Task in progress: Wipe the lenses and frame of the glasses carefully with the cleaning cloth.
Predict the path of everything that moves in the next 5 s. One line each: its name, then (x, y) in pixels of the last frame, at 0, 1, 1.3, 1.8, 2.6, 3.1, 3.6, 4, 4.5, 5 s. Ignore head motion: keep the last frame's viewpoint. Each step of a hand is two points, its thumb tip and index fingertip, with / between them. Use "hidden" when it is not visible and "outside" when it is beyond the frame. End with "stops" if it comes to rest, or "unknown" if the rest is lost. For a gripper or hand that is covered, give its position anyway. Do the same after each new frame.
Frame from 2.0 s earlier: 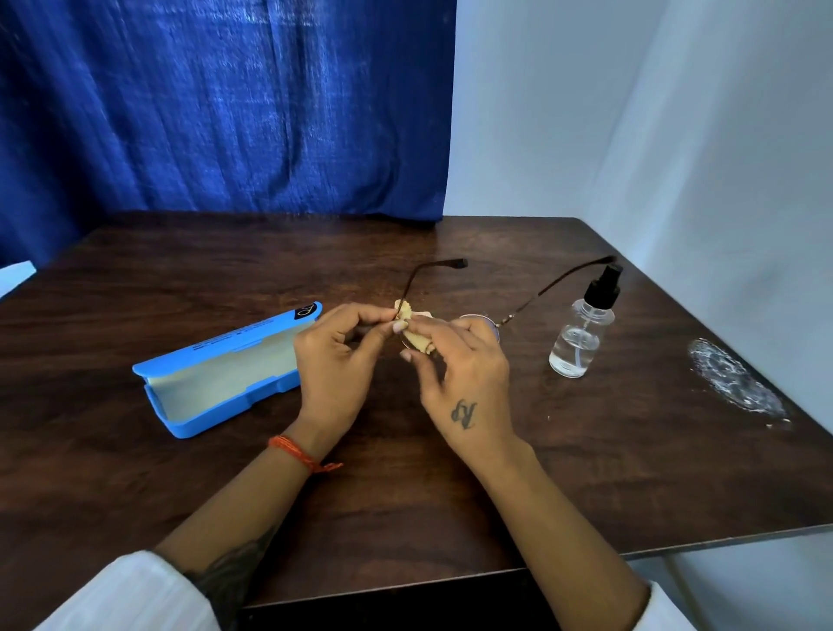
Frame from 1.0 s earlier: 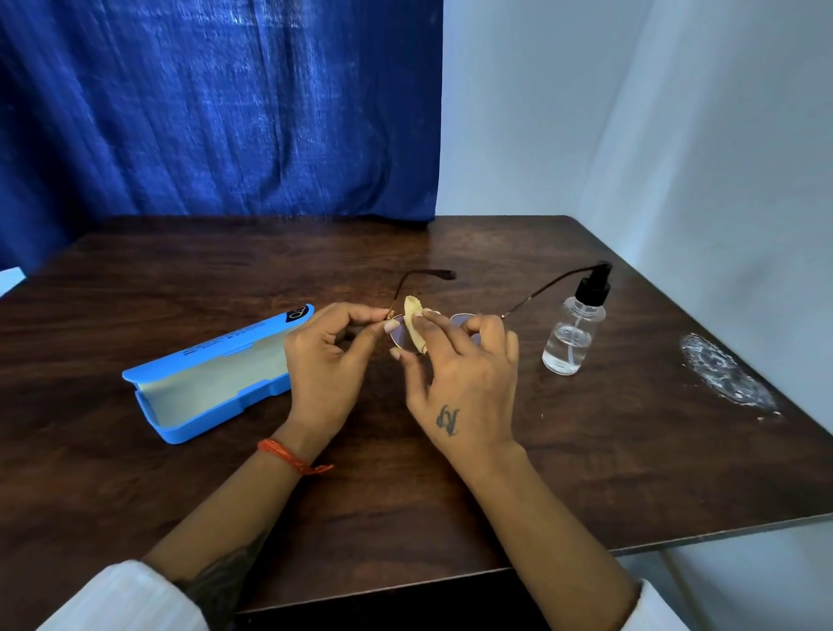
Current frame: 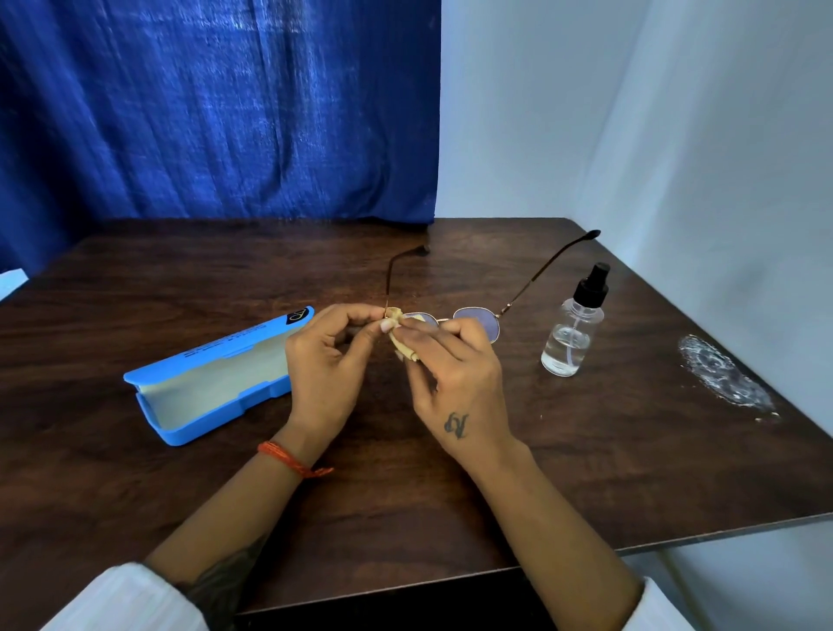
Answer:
metal-framed glasses: (444, 320) (428, 319) (424, 312) (439, 305) (412, 304) (406, 306) (407, 308) (406, 307) (399, 307) (390, 305)
yellow cleaning cloth: (402, 336) (412, 337) (505, 312) (519, 321) (497, 317) (424, 314) (432, 314) (438, 316) (435, 326) (426, 329)
left hand: (385, 320)/(385, 306) (363, 307)/(365, 297) (358, 301)/(360, 290) (358, 305)/(359, 275) (415, 306)/(414, 295) (410, 307)/(415, 301) (411, 306)/(416, 305) (410, 305)/(417, 307) (403, 302)/(411, 305) (394, 300)/(402, 303)
right hand: (413, 345)/(399, 320) (446, 341)/(425, 331) (492, 305)/(517, 274) (514, 297)/(503, 288) (487, 303)/(500, 298) (445, 332)/(432, 308) (446, 332)/(438, 311) (450, 336)/(441, 319) (453, 347)/(438, 327) (449, 351)/(426, 327)

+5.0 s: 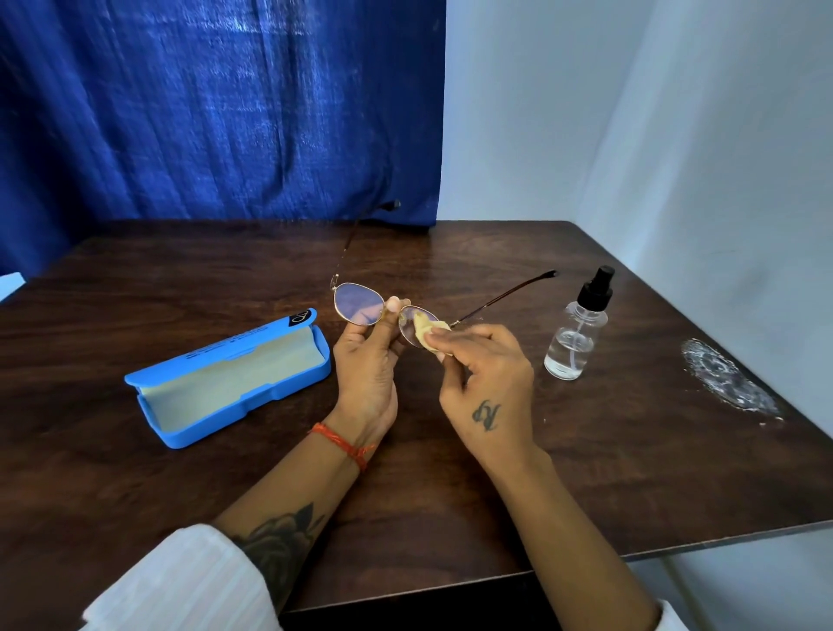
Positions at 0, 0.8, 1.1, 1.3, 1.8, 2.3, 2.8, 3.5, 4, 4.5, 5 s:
yellow cleaning cloth: (429, 332) (430, 315) (420, 329) (431, 323) (415, 334) (414, 321) stops
right hand: (452, 354)/(429, 329) (448, 348)/(431, 312) (441, 353)/(416, 328) (454, 354)/(431, 321) (437, 361)/(412, 331) (442, 346)/(418, 315) (444, 345)/(421, 315) (431, 356)/(409, 325) stops

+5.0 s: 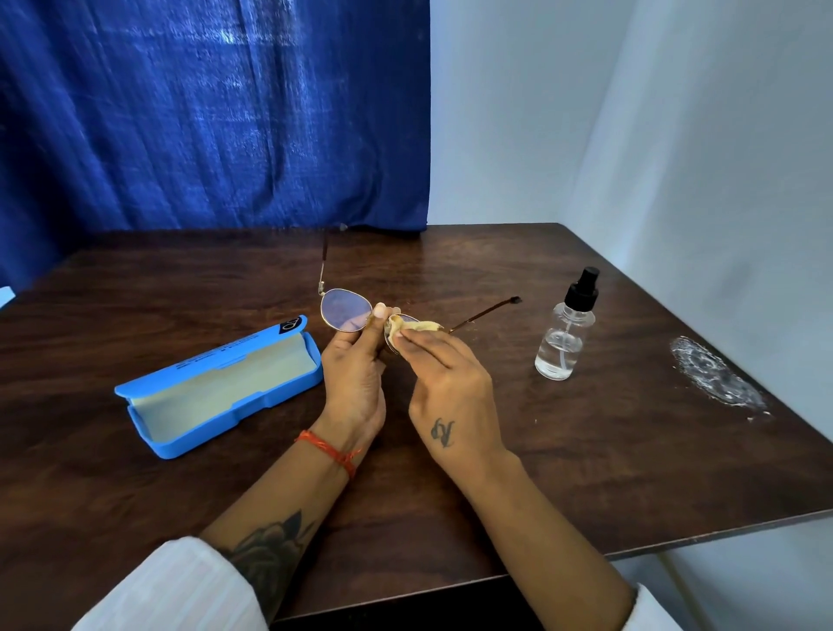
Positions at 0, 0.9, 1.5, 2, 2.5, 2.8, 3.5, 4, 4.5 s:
metal-framed glasses: (380, 312) (388, 313) (391, 314) (383, 311) (395, 306) (408, 296) (406, 302) stops
yellow cleaning cloth: (406, 327) (410, 315) (414, 312) (405, 329) (429, 321) (453, 330) (430, 321) (423, 327) (433, 314)
left hand: (384, 308)/(395, 309) (389, 309)/(398, 312) (394, 311)/(399, 313) (387, 308)/(391, 311) (394, 298)/(400, 307) (409, 300)/(414, 299) (408, 303)/(411, 303) (410, 306)/(413, 308) (410, 309)/(415, 312)
right hand: (427, 358)/(401, 330) (429, 352)/(408, 319) (425, 352)/(411, 321) (411, 360)/(399, 334) (444, 335)/(436, 314) (460, 320)/(453, 306) (446, 341)/(424, 328) (443, 342)/(421, 323) (453, 327)/(429, 313)

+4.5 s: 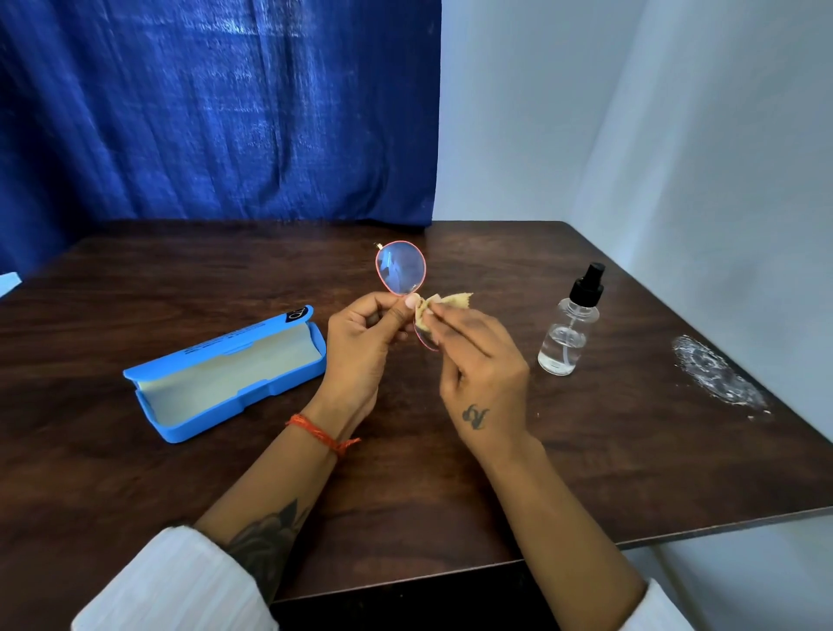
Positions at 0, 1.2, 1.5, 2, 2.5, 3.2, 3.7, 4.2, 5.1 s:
metal-framed glasses: (414, 298) (413, 299) (413, 297) (413, 297) (415, 298) (426, 305) (430, 314) stops
yellow cleaning cloth: (439, 306) (444, 305) (429, 338) (425, 315) (443, 309) (419, 254) (437, 279) (425, 290) (444, 289)
left hand: (415, 300)/(421, 303) (414, 298)/(420, 299) (415, 297)/(419, 300) (417, 298)/(419, 300) (416, 299)/(420, 301) (424, 305)/(432, 305) (430, 312)/(436, 309) (425, 314)/(434, 310) (431, 319)/(437, 313)
right hand: (458, 319)/(434, 305) (458, 326)/(438, 306) (457, 353)/(426, 353) (447, 339)/(417, 323) (463, 329)/(440, 305) (455, 273)/(437, 243) (472, 299)/(439, 279) (454, 306)/(423, 293) (479, 308)/(446, 288)

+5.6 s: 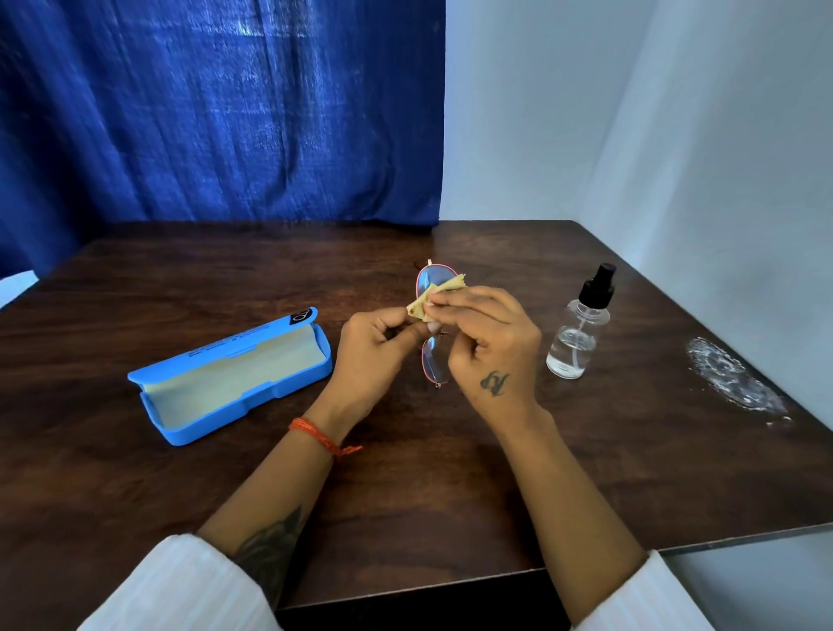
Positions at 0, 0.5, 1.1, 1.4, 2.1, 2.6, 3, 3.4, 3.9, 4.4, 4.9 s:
metal-framed glasses: (435, 327) (435, 327) (427, 319) (419, 308) (411, 316) (403, 309) (369, 282) (368, 278) (362, 277) (353, 273) (372, 278)
yellow cleaning cloth: (432, 295) (421, 293) (427, 292) (471, 280) (427, 243) (472, 245) (511, 224) (406, 338) (458, 341) (518, 285) (404, 432)
left hand: (433, 321)/(440, 318) (432, 321)/(441, 316) (425, 316)/(436, 313) (418, 307)/(425, 311) (412, 318)/(415, 322) (397, 310)/(407, 311) (361, 285)/(375, 284) (362, 278)/(374, 278) (355, 280)/(370, 280) (350, 276)/(358, 275) (365, 283)/(384, 281)
right hand: (466, 315)/(431, 295) (459, 313)/(425, 285) (464, 315)/(432, 291) (486, 296)/(479, 264) (429, 255)/(418, 236) (481, 253)/(473, 231) (512, 231)/(507, 228) (397, 355)/(403, 341) (486, 352)/(475, 338) (530, 294)/(521, 275) (409, 444)/(396, 428)

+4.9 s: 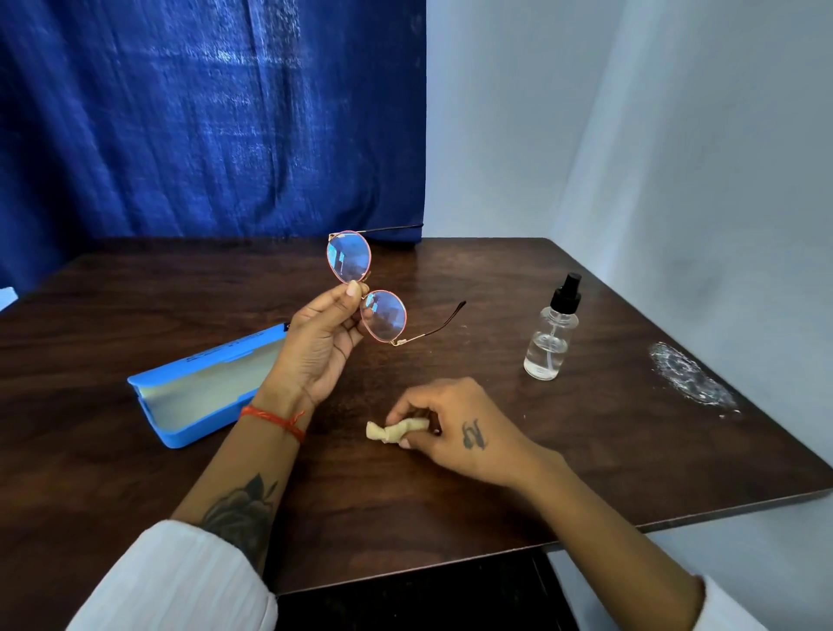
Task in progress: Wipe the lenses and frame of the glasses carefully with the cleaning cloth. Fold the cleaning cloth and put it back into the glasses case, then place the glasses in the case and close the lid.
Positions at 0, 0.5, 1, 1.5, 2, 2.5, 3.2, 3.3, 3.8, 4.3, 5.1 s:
metal-framed glasses: (363, 286) (393, 293) (419, 303) (439, 325) (454, 351) (444, 347) (441, 379) (441, 383) (414, 413) stops
yellow cleaning cloth: (393, 431) (400, 430) (400, 430) (400, 430) (400, 430) (400, 430) (400, 430) (400, 430) (400, 430) (387, 402) (382, 409)
left hand: (357, 291)/(374, 289) (382, 302)/(396, 297) (354, 282)/(373, 280) (377, 310)/(389, 295) (393, 357)/(410, 345) (383, 345)/(395, 339) (381, 388)/(395, 376) (383, 387)/(396, 375) (384, 415)/(385, 363) (399, 405)/(393, 365) (317, 434)/(340, 425)
right hand: (398, 441)/(386, 426) (420, 336)/(418, 331) (471, 308)/(475, 294) (480, 332)/(467, 317) (488, 342)/(479, 330) (466, 359)/(461, 354) (465, 387)/(466, 389) (463, 388)/(466, 391) (403, 407)/(399, 393) (392, 374)/(399, 372) (446, 388)/(432, 351)

